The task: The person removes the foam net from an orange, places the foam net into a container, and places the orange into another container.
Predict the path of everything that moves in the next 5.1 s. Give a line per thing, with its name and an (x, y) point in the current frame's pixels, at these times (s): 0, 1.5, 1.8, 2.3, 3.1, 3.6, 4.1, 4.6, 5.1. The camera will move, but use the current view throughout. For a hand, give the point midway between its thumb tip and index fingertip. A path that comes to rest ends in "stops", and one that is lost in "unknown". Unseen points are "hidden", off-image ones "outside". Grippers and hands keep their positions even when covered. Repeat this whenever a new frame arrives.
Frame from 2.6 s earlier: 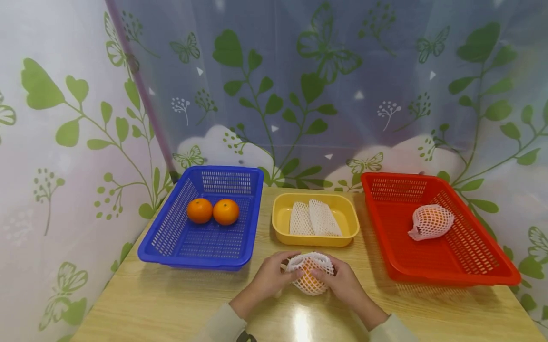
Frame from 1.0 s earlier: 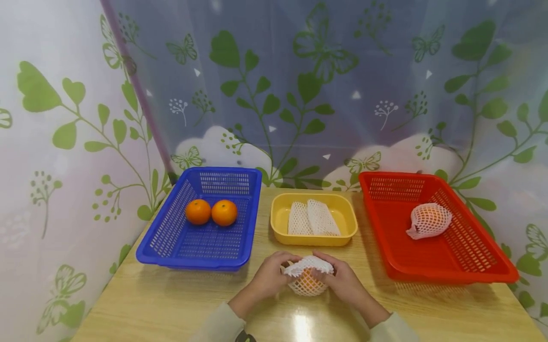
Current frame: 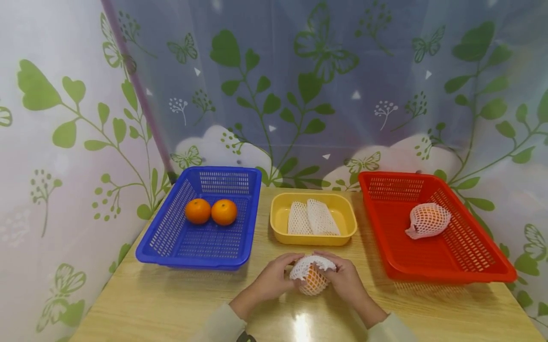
white foam net: (312, 272) (309, 273) (308, 272) (306, 269) (307, 266) (309, 266) (304, 264) (303, 264) (305, 255)
left hand: (304, 263) (303, 264) (300, 264) (299, 264) (301, 263) (303, 263) (299, 265) (290, 263) (299, 258)

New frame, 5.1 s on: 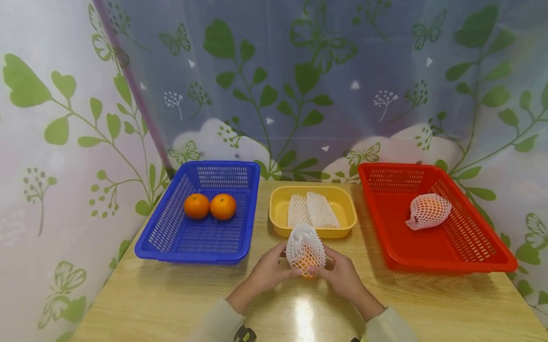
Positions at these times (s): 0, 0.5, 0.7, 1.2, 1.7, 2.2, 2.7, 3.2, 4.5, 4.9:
white foam net: (305, 249) (308, 243) (310, 241) (322, 218) (323, 201) (324, 207) (319, 209) stops
right hand: (309, 251) (309, 251) (312, 248) (322, 227) (330, 207) (331, 204) (316, 208) (314, 212) (315, 207) (310, 206)

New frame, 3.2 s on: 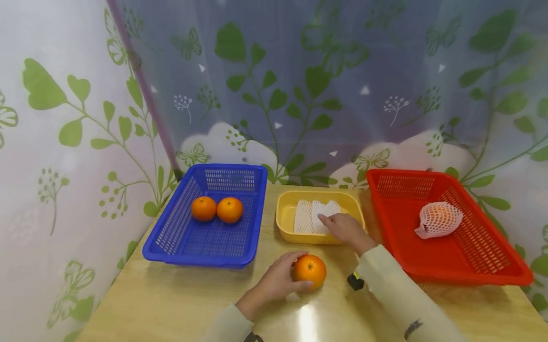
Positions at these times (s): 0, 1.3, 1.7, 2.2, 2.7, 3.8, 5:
orange: (310, 272) (308, 272) (306, 265) (289, 245) (258, 228) (209, 217) (196, 229)
left hand: (309, 262) (311, 262) (307, 255) (288, 234) (256, 220) (212, 209) (200, 219)
right hand: (321, 217) (322, 212) (317, 211) (307, 214) (287, 219) (247, 234) (245, 237)

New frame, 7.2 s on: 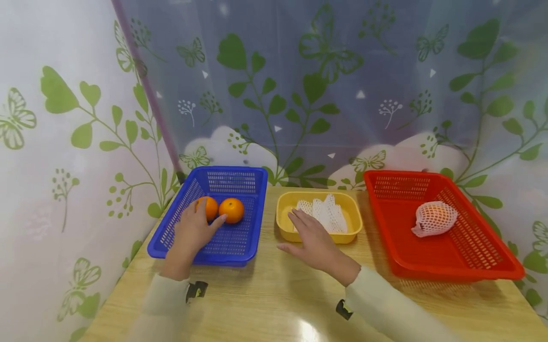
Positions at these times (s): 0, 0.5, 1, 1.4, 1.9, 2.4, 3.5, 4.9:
orange wrapped in foam net: (436, 218) (436, 218) (436, 218) (436, 218) (436, 218) (433, 218) (422, 218) hidden
left hand: (219, 204) (254, 204) (293, 210) (328, 220) (368, 230) (388, 236) (395, 248) (395, 247)
right hand: (284, 226) (322, 222) (366, 210) (394, 203) (422, 203) (427, 203) (428, 204) unknown

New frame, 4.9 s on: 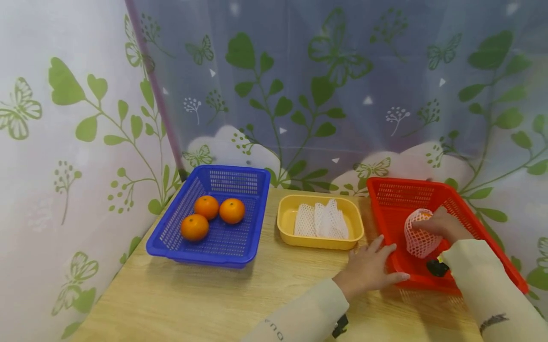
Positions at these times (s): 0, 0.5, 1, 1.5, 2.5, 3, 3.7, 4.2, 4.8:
orange wrapped in foam net: hidden (420, 231) (418, 233) (404, 233) (345, 234) (327, 247) (316, 269) stops
left hand: (397, 255) (396, 255) (390, 238) (377, 217) (337, 225) (320, 235) (312, 256) stops

